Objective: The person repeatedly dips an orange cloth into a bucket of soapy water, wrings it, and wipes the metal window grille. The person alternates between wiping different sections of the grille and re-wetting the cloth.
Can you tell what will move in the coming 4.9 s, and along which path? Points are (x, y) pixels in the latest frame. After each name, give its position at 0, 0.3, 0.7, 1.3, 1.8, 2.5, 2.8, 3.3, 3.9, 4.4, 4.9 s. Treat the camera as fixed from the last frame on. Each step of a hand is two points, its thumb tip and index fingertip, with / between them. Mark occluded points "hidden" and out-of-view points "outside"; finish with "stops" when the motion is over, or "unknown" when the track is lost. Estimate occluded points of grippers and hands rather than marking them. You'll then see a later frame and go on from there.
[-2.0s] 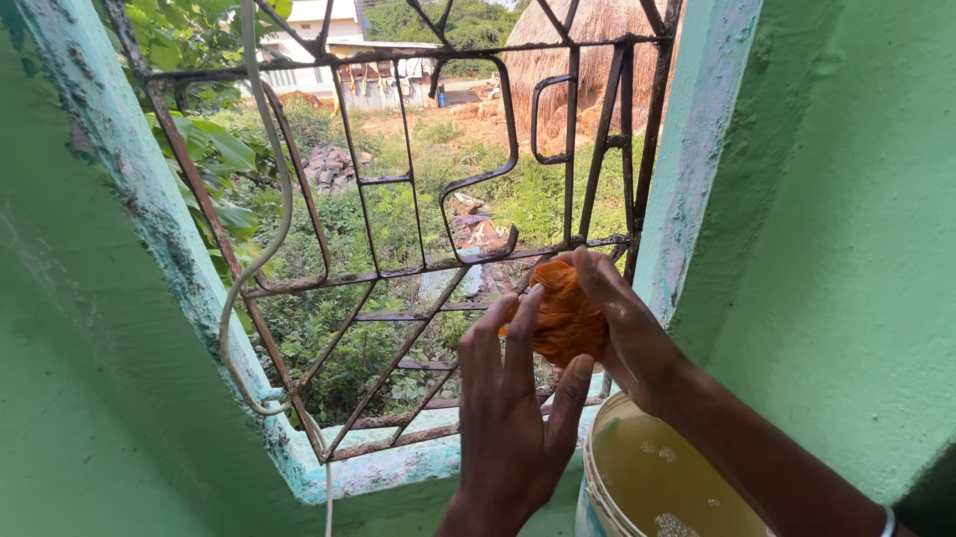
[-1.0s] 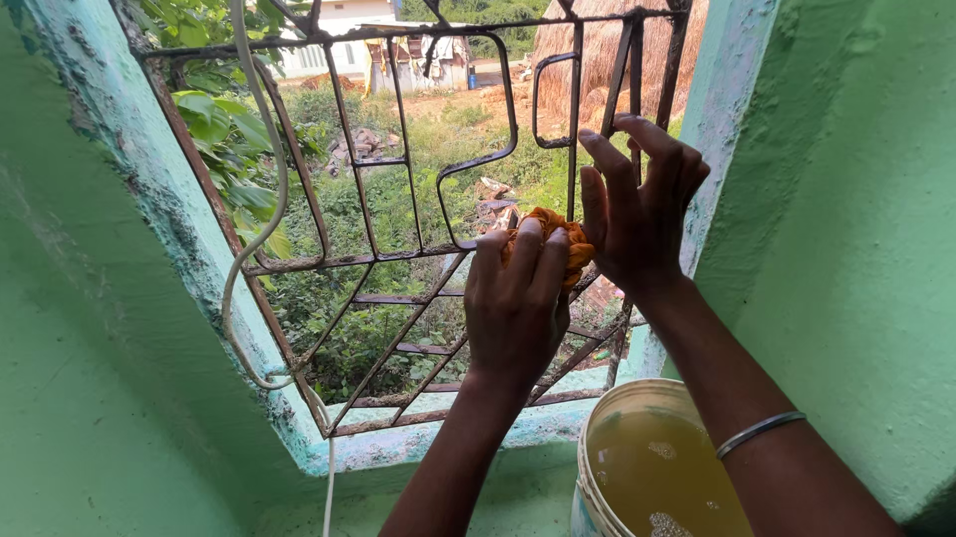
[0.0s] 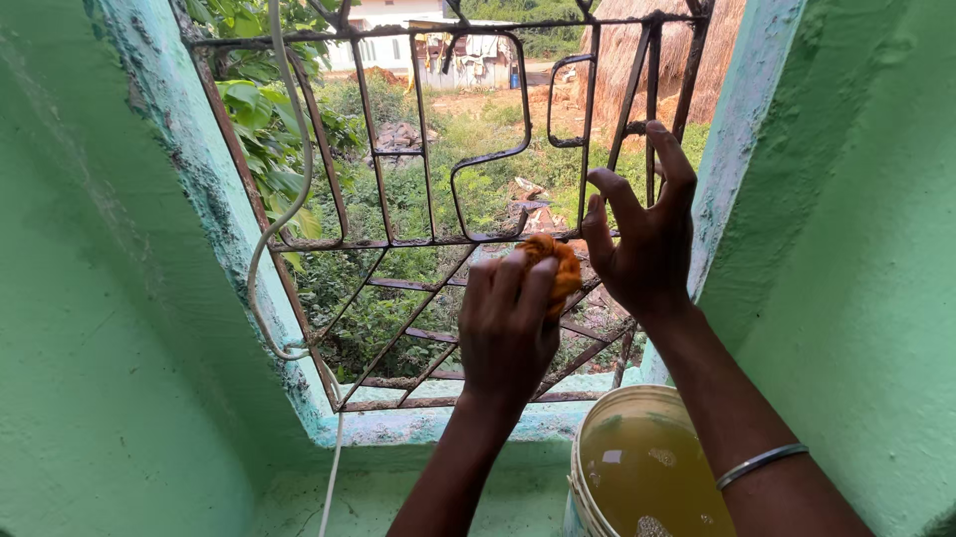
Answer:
orange cloth: (550, 273) (465, 352) (517, 304) (491, 351) (534, 341) (562, 330) (582, 313) (580, 309) (461, 345) (421, 354) (419, 324)
left hand: (550, 289)/(542, 268) (491, 353)/(475, 338) (528, 316)/(514, 296) (510, 365)/(499, 345) (524, 355)/(511, 334) (566, 341)/(562, 319) (575, 331)/(573, 305) (583, 327)/(569, 309) (465, 351)/(452, 331) (441, 355)/(424, 338) (427, 335)/(410, 323)

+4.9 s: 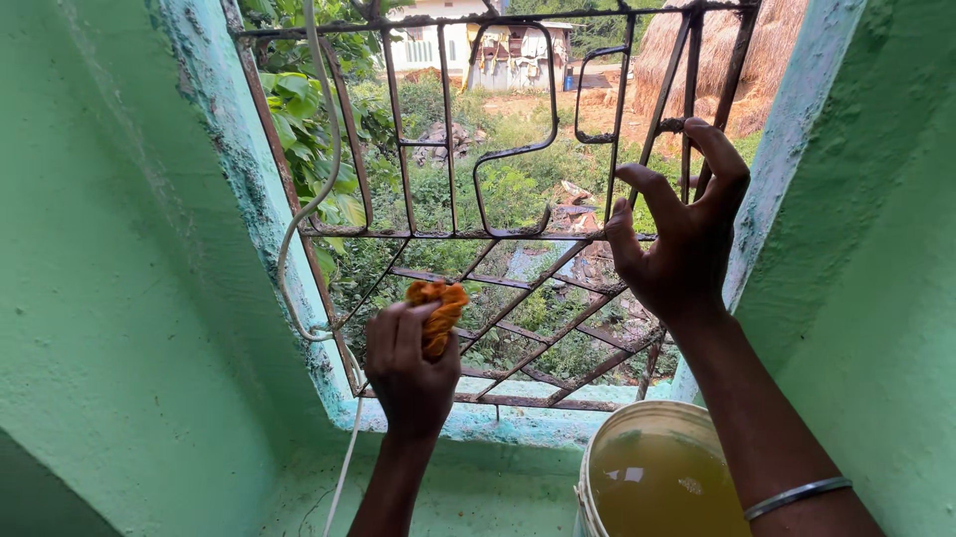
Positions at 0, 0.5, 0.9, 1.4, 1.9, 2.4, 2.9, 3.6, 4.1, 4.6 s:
orange cloth: (436, 315) (406, 340) (448, 271) (532, 295) (492, 275) (487, 257) (508, 241) (366, 314) (363, 308) (352, 303)
left hand: (444, 327)/(427, 313) (420, 342)/(398, 338) (466, 287)/(442, 273) (527, 298)/(517, 273) (506, 283)/(492, 270) (491, 268)/(477, 255) (511, 255)/(492, 249) (384, 306)/(364, 302) (376, 303)/(353, 302) (365, 303)/(338, 287)

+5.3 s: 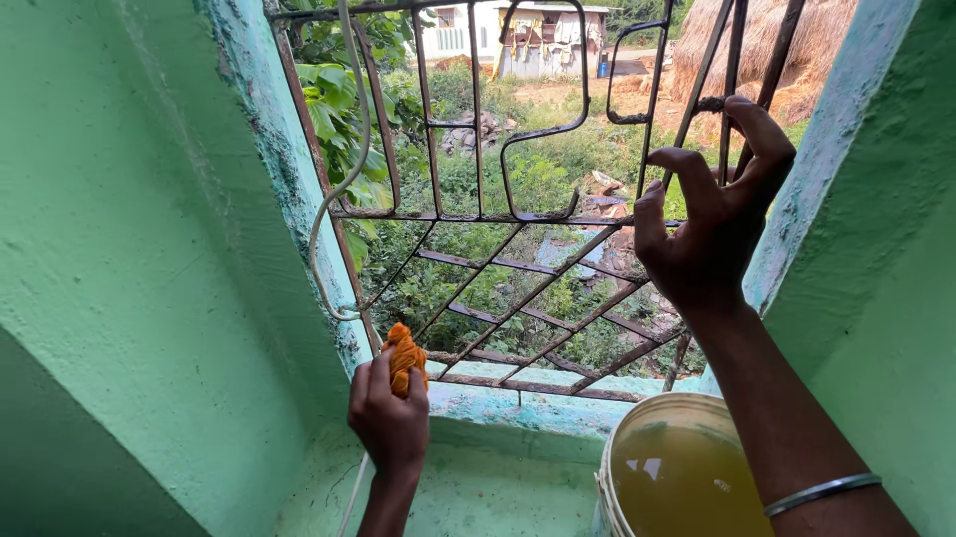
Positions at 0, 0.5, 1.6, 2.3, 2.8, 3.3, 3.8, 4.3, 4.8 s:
orange cloth: (403, 359) (379, 386) (508, 316) (551, 240) (547, 243) (545, 248) (539, 257) (500, 307) (469, 352)
left hand: (412, 358)/(391, 335) (394, 384)/(371, 372) (521, 314)/(497, 287) (422, 431)/(401, 428) (365, 378)/(363, 370) (384, 405)/(381, 376) (456, 407)/(426, 373) (539, 321)/(474, 268) (494, 357)/(448, 327)
right hand: (664, 187)/(663, 166) (651, 185)/(660, 170) (597, 207)/(636, 176) (531, 247)/(537, 193) (526, 253)/(535, 199) (523, 255)/(529, 202) (518, 270)/(529, 217) (522, 305)/(488, 272) (558, 220)/(550, 202)

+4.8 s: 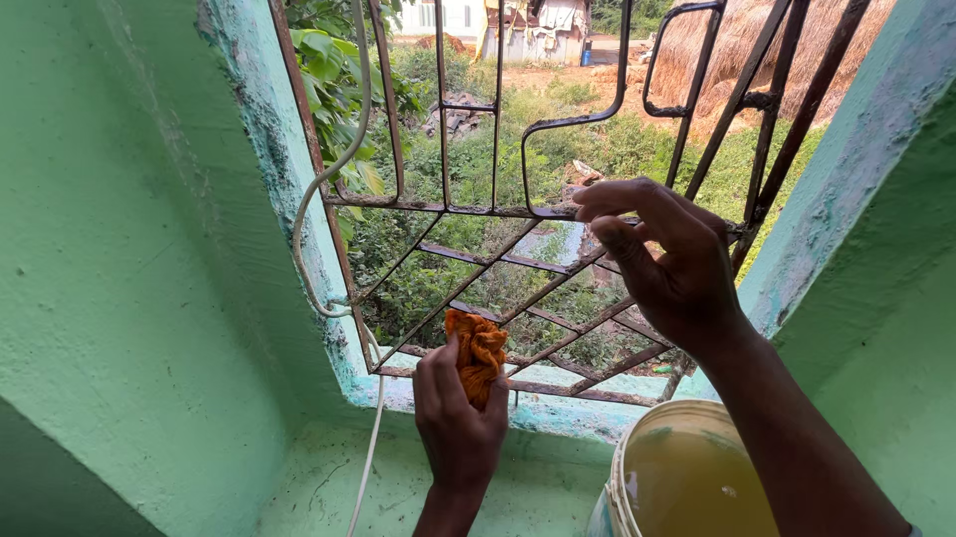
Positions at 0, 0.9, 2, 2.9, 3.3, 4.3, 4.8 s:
orange cloth: (476, 354) (451, 374) (410, 383) (478, 352) (469, 383) (492, 354) (586, 356)
left hand: (503, 358)/(455, 326) (467, 380)/(448, 360) (420, 386)/(399, 374) (485, 377)/(468, 352) (487, 388)/(468, 374) (497, 365)/(478, 348) (586, 369)/(572, 345)
right hand: (593, 215)/(581, 195) (663, 180)/(759, 100) (652, 179)/(712, 123) (655, 183)/(707, 128) (656, 179)/(703, 129) (652, 177)/(697, 128) (649, 179)/(690, 130)

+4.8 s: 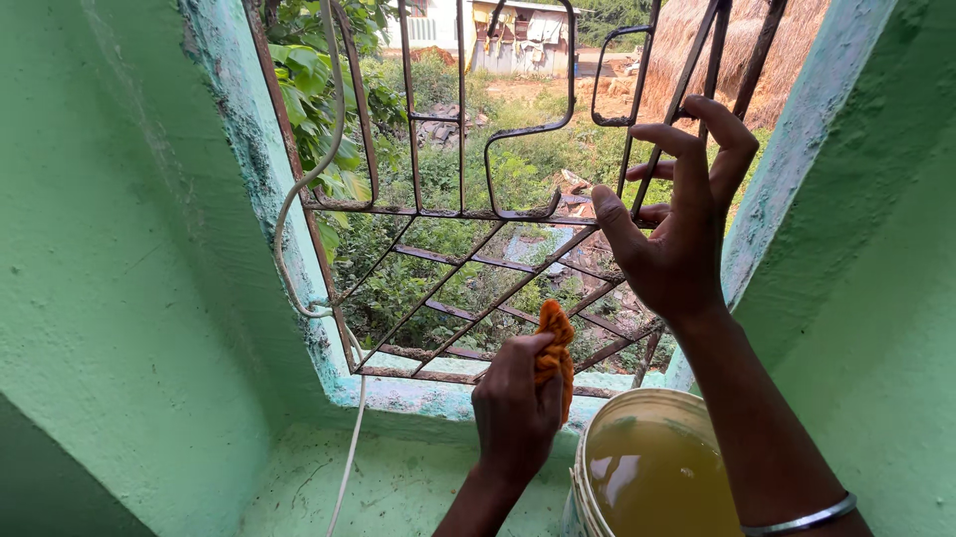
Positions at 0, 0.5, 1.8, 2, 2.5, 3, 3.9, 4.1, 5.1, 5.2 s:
orange cloth: (553, 355) (536, 366) (493, 417) (504, 418) (496, 417) (533, 407) (528, 336) (529, 380) (569, 302) (590, 297)
left hand: (553, 368)/(540, 345) (541, 386)/(528, 366) (495, 414)/(478, 400) (506, 402)/(490, 388) (503, 412)/(489, 396) (529, 414)/(525, 390) (518, 346)/(516, 316) (536, 350)/(532, 328) (579, 220)/(565, 175) (576, 234)/(553, 193)
right hand: (601, 186)/(635, 142) (602, 185)/(638, 143) (605, 186)/(639, 147) (606, 183)/(643, 143) (608, 186)/(642, 149) (598, 191)/(632, 150) (606, 193)/(632, 158) (598, 217)/(629, 175) (579, 328)/(578, 303) (596, 313)/(602, 294)

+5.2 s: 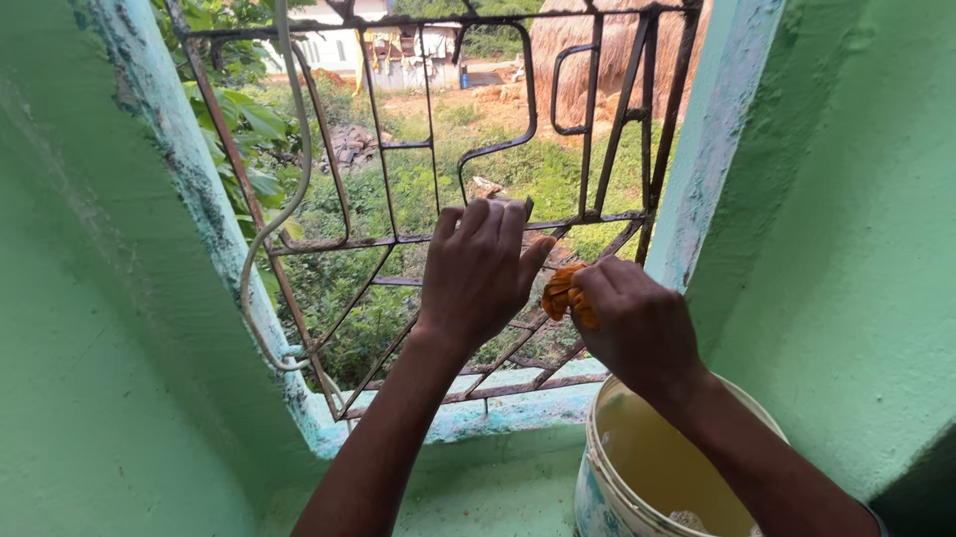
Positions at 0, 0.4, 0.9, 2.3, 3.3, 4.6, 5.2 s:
orange cloth: (568, 295) (545, 318) (555, 305) (657, 243) (641, 264) (626, 291) (645, 248)
right hand: (575, 309)/(579, 290) (554, 336)/(565, 329) (553, 330)/(564, 321) (642, 249)/(666, 230) (637, 271)/(660, 255) (644, 291)/(661, 285) (661, 247)/(681, 239)

